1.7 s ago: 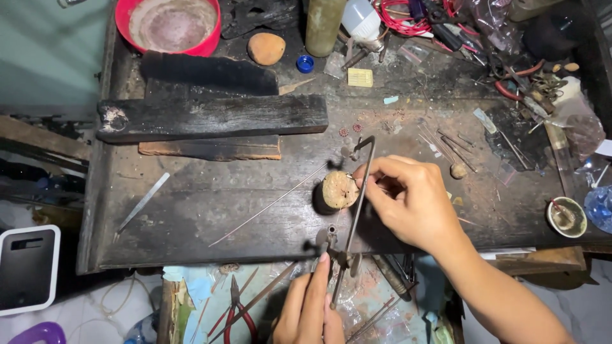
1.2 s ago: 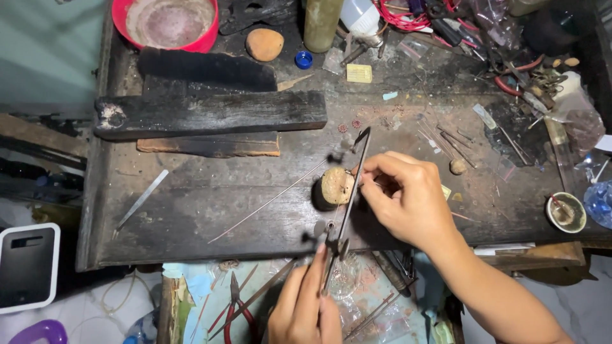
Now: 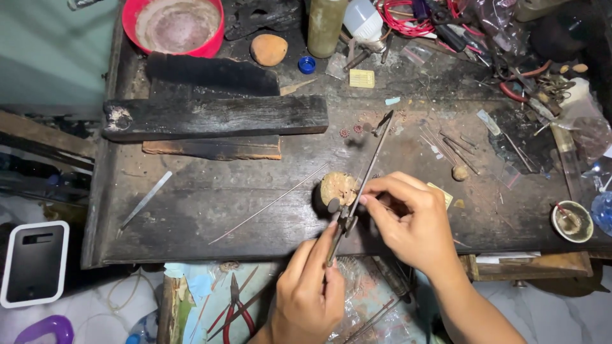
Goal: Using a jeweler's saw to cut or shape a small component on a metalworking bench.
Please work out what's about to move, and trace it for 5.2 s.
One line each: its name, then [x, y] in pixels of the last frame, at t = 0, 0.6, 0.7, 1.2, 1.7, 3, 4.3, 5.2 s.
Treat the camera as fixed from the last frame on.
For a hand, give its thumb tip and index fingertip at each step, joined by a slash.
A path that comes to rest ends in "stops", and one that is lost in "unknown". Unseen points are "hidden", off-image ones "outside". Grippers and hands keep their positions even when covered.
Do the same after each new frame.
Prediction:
jeweler's saw: [356, 196] [357, 195] [358, 195] [352, 213] [353, 207] [340, 237] [354, 202] [352, 207]
left hand: [324, 265]/[334, 223] [325, 269]/[334, 225] [325, 269]/[335, 225] [316, 283]/[330, 240] [323, 277]/[332, 236] [319, 296]/[327, 262] [329, 272]/[334, 234] [326, 279]/[329, 239]

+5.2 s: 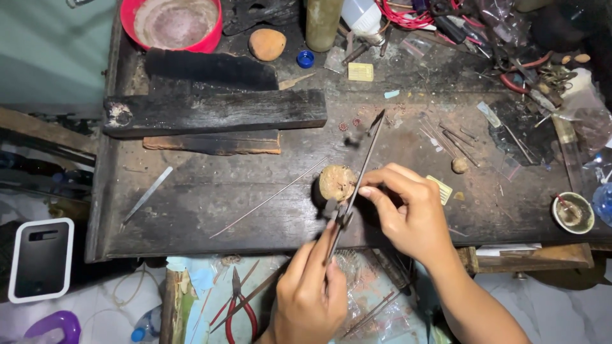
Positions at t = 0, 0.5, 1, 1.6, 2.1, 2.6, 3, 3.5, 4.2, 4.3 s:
jeweler's saw: [353, 195] [352, 191] [353, 193] [348, 202] [342, 223] [333, 230] [259, 174] [262, 182] [357, 212] [355, 211]
short thin metal rod: [359, 186] [357, 186] [358, 186] [357, 186] [357, 184] [364, 181] [352, 180] [355, 172] [358, 162] [356, 162]
left hand: [327, 265]/[330, 226] [327, 262]/[331, 225] [328, 264]/[333, 226] [326, 270]/[333, 231] [318, 280]/[329, 248] [311, 290]/[317, 259] [275, 252]/[273, 221] [270, 255]/[265, 229] [319, 273]/[332, 237] [318, 268]/[332, 236]
right hand: [364, 186]/[361, 190] [364, 188]/[361, 192] [364, 187]/[362, 192] [363, 187]/[362, 189] [362, 187]/[360, 188] [370, 184]/[368, 183] [355, 183]/[360, 180] [336, 258]/[336, 262] [367, 162]/[366, 167] [366, 162]/[366, 167]

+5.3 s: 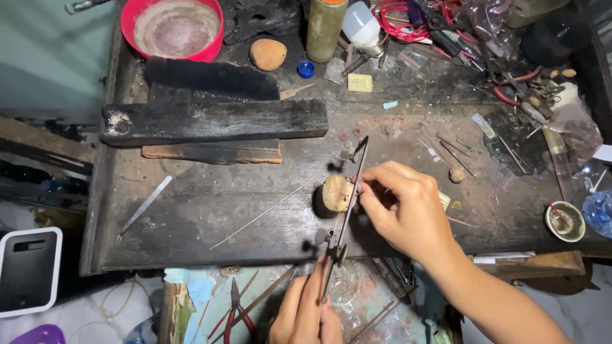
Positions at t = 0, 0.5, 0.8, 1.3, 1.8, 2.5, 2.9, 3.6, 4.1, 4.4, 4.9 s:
jeweler's saw: [342, 227] [342, 230] [348, 217] [351, 215] [350, 215] [346, 230] [353, 208] [338, 247] [341, 241] [350, 213] [344, 224]
short thin metal rod: [358, 182] [361, 195] [363, 204] [360, 202] [359, 203] stops
left hand: [316, 304]/[329, 257] [320, 303]/[324, 266] [319, 279]/[328, 245] [318, 284]/[331, 241] [319, 286]/[330, 244] [321, 294]/[327, 258] [330, 274]/[332, 238] [314, 308]/[324, 276] [315, 310]/[329, 269] [326, 284]/[333, 243] [324, 296]/[330, 253]
right hand: [367, 188]/[364, 185] [367, 198]/[363, 196] [362, 208]/[360, 205] [363, 203]/[360, 204] [363, 205]/[361, 205] stops

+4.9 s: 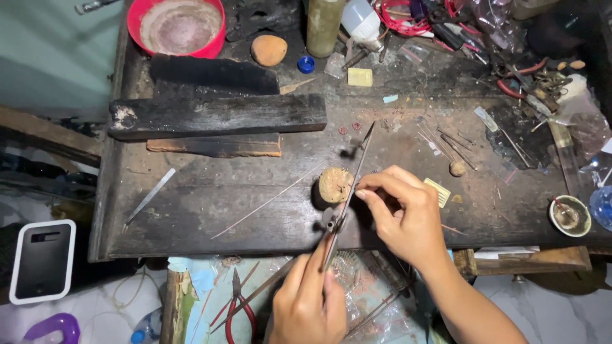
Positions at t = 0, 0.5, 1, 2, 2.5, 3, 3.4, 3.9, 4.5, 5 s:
jeweler's saw: [345, 206] [344, 212] [340, 221] [330, 213] [294, 201] [302, 204] [341, 207] [351, 206] [352, 204] [347, 196]
short thin metal rod: [356, 188] [357, 189] [356, 189] [380, 187] [331, 237] [340, 256] [375, 180] [354, 165] [357, 165] [360, 164]
left hand: [325, 276]/[330, 234] [321, 276]/[328, 238] [318, 283]/[326, 248] [309, 271]/[312, 245] [294, 267]/[290, 244] [299, 266]/[298, 247] [312, 271]/[318, 243] [316, 272]/[330, 234] [317, 269]/[331, 231] [318, 273]/[330, 226]
right hand: [361, 190]/[359, 192] [362, 190]/[359, 191] [362, 191]/[359, 192] [386, 189]/[383, 188] [335, 241]/[335, 241] [338, 258]/[336, 258] [386, 182]/[380, 183] [365, 165]/[361, 167] stops

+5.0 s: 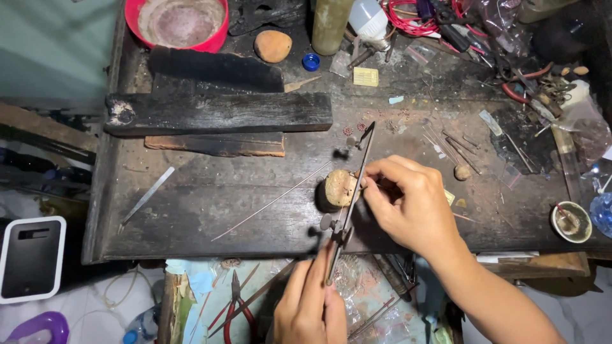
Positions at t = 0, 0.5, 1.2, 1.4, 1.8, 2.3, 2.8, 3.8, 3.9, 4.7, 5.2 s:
jeweler's saw: [349, 210] [347, 220] [353, 211] [355, 204] [357, 202] [343, 238] [343, 237] [343, 229] [346, 223] [354, 206] [356, 203]
short thin metal rod: [362, 176] [362, 179] [366, 196] [371, 201] [363, 198] stops
left hand: [318, 290]/[331, 243] [315, 295]/[329, 247] [317, 281]/[329, 245] [318, 276]/[333, 232] [319, 274]/[333, 230] [313, 312]/[324, 264] [314, 301]/[326, 264] [316, 298]/[329, 261] [319, 294]/[332, 254] [328, 274]/[333, 236] [329, 275]/[333, 237]
right hand: [369, 180]/[367, 181] [370, 183]/[367, 183] [373, 200]/[367, 198] [367, 202]/[364, 200] stops

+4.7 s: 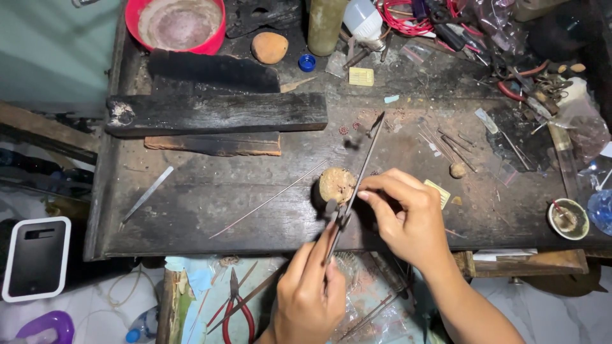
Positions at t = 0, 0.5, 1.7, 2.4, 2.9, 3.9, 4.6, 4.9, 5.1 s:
jeweler's saw: [352, 196] [354, 192] [341, 222] [348, 200] [339, 230] [278, 200] [348, 225] [342, 224] [343, 217]
short thin metal rod: [359, 189] [357, 188] [358, 190] [357, 189] [357, 189] [370, 181] [356, 173] stops
left hand: [327, 262]/[331, 225] [328, 262]/[332, 226] [315, 285]/[325, 247] [327, 267]/[330, 230] [314, 290]/[325, 259] [278, 263]/[276, 241] [312, 288]/[327, 251] [313, 302]/[324, 247] [315, 288]/[326, 241]
right hand: [363, 190]/[361, 192] [363, 191]/[361, 192] [363, 192]/[359, 194] [362, 191]/[360, 193] [363, 191]/[361, 193] [382, 190]/[377, 189] [368, 177]/[364, 179] stops

